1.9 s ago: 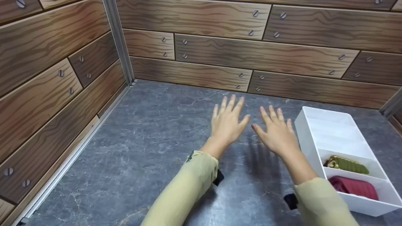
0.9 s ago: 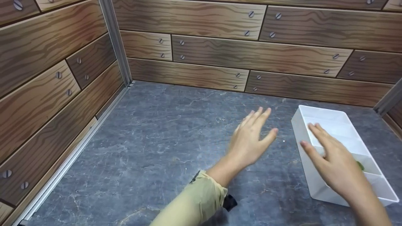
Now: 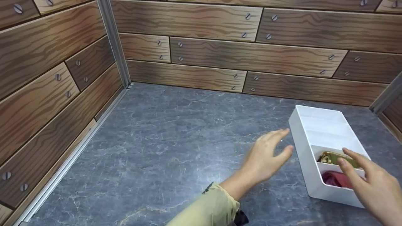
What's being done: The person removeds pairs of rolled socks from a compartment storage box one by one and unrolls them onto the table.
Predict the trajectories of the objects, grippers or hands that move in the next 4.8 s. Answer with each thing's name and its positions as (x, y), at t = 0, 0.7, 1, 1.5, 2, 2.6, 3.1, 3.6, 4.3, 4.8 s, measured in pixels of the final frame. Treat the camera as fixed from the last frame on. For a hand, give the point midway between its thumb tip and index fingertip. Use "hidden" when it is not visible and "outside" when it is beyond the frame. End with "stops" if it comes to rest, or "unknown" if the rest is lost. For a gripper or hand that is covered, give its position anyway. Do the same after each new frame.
maroon sock with yellow cuff and purple heel: (337, 180) (337, 180) (337, 180) (337, 180) (337, 180) (337, 180) (373, 175) (373, 171) (371, 168) (373, 165)
left hand: (294, 139) (314, 160) (323, 167) (342, 184) (347, 188) (353, 183) (351, 186) (351, 185) (347, 183) (346, 182)
right hand: (342, 156) (372, 170) (376, 176) (374, 176) (374, 176) (377, 177) (375, 175) (376, 173) stops

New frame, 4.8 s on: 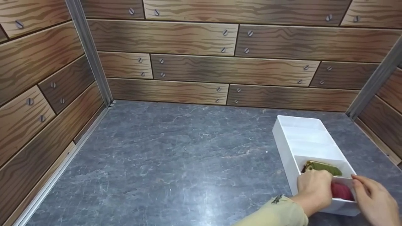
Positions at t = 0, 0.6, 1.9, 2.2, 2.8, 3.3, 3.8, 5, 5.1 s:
maroon sock with yellow cuff and purple heel: (341, 191) (342, 189) (315, 173) (299, 170) (247, 168) (227, 181) (227, 183) (228, 177) (228, 177)
left hand: (330, 190) (336, 180) (306, 159) (295, 162) (250, 153) (232, 161) (233, 164) (231, 154) (230, 153)
right hand: (357, 178) (363, 176) (320, 168) (308, 163) (261, 153) (243, 161) (241, 165) (244, 157) (243, 162)

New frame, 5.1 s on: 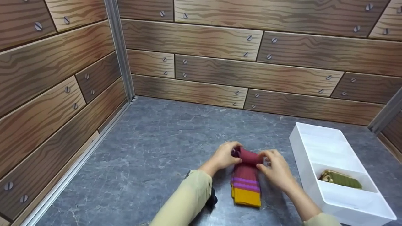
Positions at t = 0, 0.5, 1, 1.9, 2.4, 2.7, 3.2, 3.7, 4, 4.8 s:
maroon sock with yellow cuff and purple heel: (246, 176) (245, 173) (244, 178) (244, 186) (245, 185) (245, 185) (245, 186) (244, 186) (244, 187) (244, 191)
left hand: (247, 155) (248, 152) (257, 164) (253, 163) (253, 159) (253, 163) (253, 160) (253, 159) (251, 160) (256, 164)
right hand: (259, 164) (248, 191) (249, 197) (248, 212) (248, 213) (248, 214) (249, 219) (249, 219) (248, 222) outside

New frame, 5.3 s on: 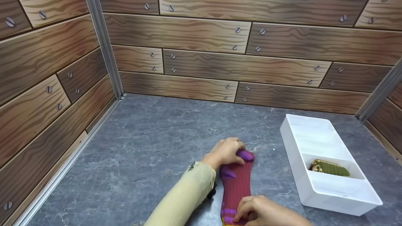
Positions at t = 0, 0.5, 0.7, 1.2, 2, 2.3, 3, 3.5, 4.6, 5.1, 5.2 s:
maroon sock with yellow cuff and purple heel: (237, 184) (236, 185) (236, 186) (236, 185) (237, 186) (235, 184) (232, 180) (228, 179) (237, 176) (243, 174) (244, 171)
left hand: (250, 157) (246, 151) (251, 156) (254, 158) (255, 166) (245, 160) (217, 156) (204, 167) (228, 210) (256, 213) (258, 202)
right hand: (242, 224) outside outside outside outside outside (264, 211) (266, 197) (262, 163) (259, 157) (256, 158)

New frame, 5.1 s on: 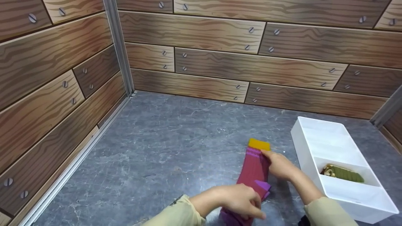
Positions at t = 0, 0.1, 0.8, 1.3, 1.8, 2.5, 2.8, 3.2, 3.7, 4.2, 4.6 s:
maroon sock with yellow cuff and purple heel: (252, 176) (254, 172) (256, 175) (268, 176) (271, 182) (272, 182) (272, 183) (270, 180) (263, 175) (252, 172) (248, 171)
left hand: (265, 215) (268, 205) (269, 197) (283, 197) (268, 170) (269, 165) (271, 163) (272, 159) (262, 157) (247, 157) (242, 157)
right hand: (269, 159) (266, 160) (263, 178) (276, 177) (287, 174) (287, 176) (287, 176) (283, 169) (275, 174) (263, 189) (252, 206)

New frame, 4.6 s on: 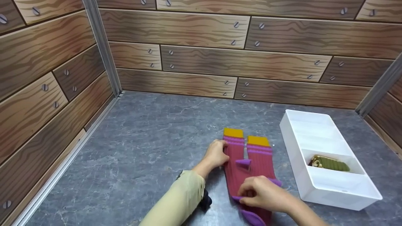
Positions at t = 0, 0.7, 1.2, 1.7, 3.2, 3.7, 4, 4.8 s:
maroon sock with yellow cuff and purple heel: (236, 166) (231, 172) (230, 172) (230, 172) (230, 165) stops
left hand: (232, 153) (240, 158) (239, 158) (241, 158) (289, 151) (316, 161) (323, 166) (318, 160)
right hand: (242, 201) (233, 200) (223, 208) (224, 207) (305, 165) (327, 156) (339, 151) (350, 160)

